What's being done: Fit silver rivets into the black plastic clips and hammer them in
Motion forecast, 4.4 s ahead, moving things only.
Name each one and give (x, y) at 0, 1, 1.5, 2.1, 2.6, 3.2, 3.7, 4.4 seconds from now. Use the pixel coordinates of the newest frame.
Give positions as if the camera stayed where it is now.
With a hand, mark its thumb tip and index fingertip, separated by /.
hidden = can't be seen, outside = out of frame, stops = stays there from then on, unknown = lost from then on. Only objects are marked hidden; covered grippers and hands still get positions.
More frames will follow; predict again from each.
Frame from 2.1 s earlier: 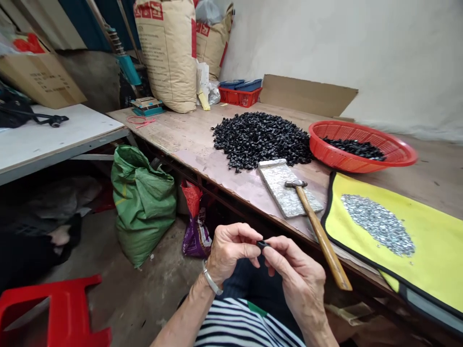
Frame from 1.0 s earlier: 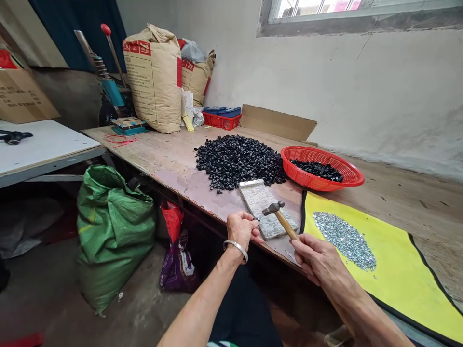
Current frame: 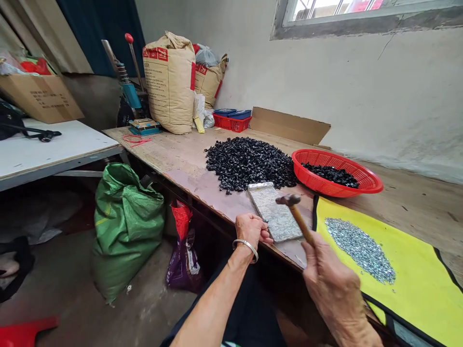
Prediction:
wooden-handled hammer: (310, 239) (307, 248) (306, 252) stops
black plastic clip: (265, 223) (239, 247) (235, 279) (235, 278) hidden hidden hidden hidden
left hand: (267, 226)/(264, 222) (236, 250)/(234, 247) (227, 279)/(231, 274) (235, 283)/(232, 277) (235, 274)/(228, 285) (248, 284)/(249, 286) (231, 270)/(230, 274) (226, 231)/(225, 234)

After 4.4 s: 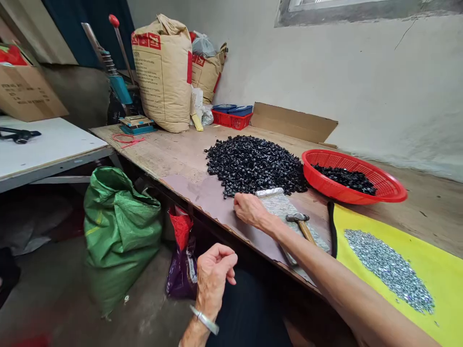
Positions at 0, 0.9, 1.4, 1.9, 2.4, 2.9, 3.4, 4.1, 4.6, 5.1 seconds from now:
black plastic clip: hidden (288, 297) (312, 327) outside (299, 306) (306, 311) (294, 321) (285, 315) stops
small silver rivet: hidden hidden hidden hidden hidden hidden (298, 318) (289, 313) hidden hidden
left hand: (237, 253)/(236, 257) (289, 299)/(287, 300) (311, 333)/(320, 327) outside (301, 309)/(292, 298) (309, 315)/(297, 301) (300, 327)/(287, 313) (293, 322)/(282, 313) stops
right hand: (234, 205)/(233, 203) (292, 305)/(285, 285) (315, 313)/(319, 334) outside (426, 292)/(413, 289) (415, 308)/(406, 310) (307, 317)/(303, 317) (294, 315)/(294, 318) (287, 315)/(287, 310) (288, 321)/(290, 316)

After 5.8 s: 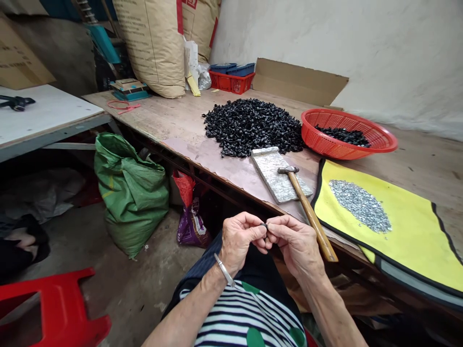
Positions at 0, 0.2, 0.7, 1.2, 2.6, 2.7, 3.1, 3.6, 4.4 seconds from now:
wooden-handled hammer: (308, 209) (308, 209) (308, 209) (308, 209) (313, 216) (315, 216) (310, 210) (303, 212) (309, 210)
black plastic clip: (264, 227) (265, 228) (265, 228) (262, 227) (273, 184) (272, 184) stops
left hand: (269, 226)/(264, 226) (271, 229)/(264, 227) (269, 227)/(265, 229) (266, 227)/(262, 227) (274, 185)/(269, 182) stops
right hand: (269, 224)/(272, 225) (269, 228)/(273, 227) (268, 227)/(272, 227) (267, 225)/(269, 225) (302, 203)/(302, 208) (303, 203)/(307, 210) (309, 214)/(305, 212) (306, 216)/(301, 212) (297, 199)/(294, 192)

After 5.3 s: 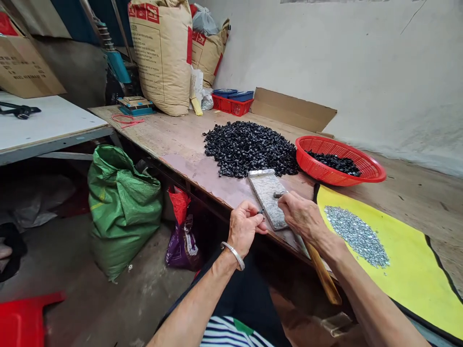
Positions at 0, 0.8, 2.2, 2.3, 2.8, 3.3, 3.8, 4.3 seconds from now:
wooden-handled hammer: (307, 243) (306, 241) (306, 241) (306, 241) (307, 240) (310, 235) (303, 240) (319, 235)
black plastic clip: (261, 213) (266, 225) (269, 231) (269, 230) (268, 218) (266, 209) stops
left hand: (265, 215)/(259, 215) (270, 231)/(268, 229) (274, 235)/(268, 231) (274, 234)/(268, 230) (272, 219)/(264, 217) (275, 211)/(266, 207) (271, 213)/(264, 209) (266, 216)/(264, 210)
right hand: (282, 202)/(280, 207) (270, 226)/(270, 223) (273, 232)/(275, 231) (274, 231)/(275, 229) (296, 232)/(302, 230) (299, 234)/(305, 242) (301, 242)/(296, 239) (307, 243)/(305, 229)

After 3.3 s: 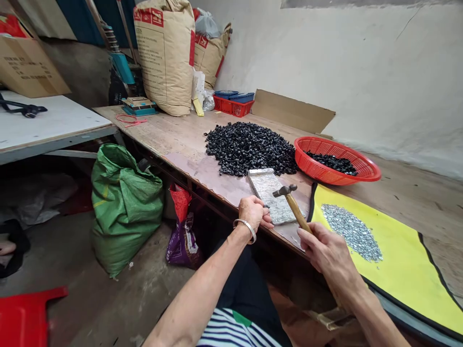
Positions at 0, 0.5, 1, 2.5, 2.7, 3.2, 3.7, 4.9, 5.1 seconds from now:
wooden-handled hammer: (306, 229) (300, 235) (314, 229) (310, 232) (295, 234) stops
black plastic clip: (265, 206) (264, 208) (265, 208) (265, 207) (266, 206) (244, 232) (242, 259) (239, 262) (248, 265)
small silver rivet: hidden hidden hidden hidden hidden (247, 232) (246, 258) hidden hidden
left hand: (274, 208)/(265, 204) (270, 210)/(263, 206) (265, 213)/(263, 207) (266, 212)/(264, 207) (267, 211)/(264, 207) (246, 238)/(238, 235) (242, 263)/(237, 263) (243, 267)/(236, 264) (248, 269)/(242, 265)
right hand: (296, 229)/(302, 237) (298, 237)/(293, 234) (303, 237)/(302, 224) (299, 236)/(300, 225) (292, 237)/(290, 232) (286, 225)/(286, 224) (242, 263)/(242, 253) (244, 261)/(246, 270) (254, 266)/(254, 276)

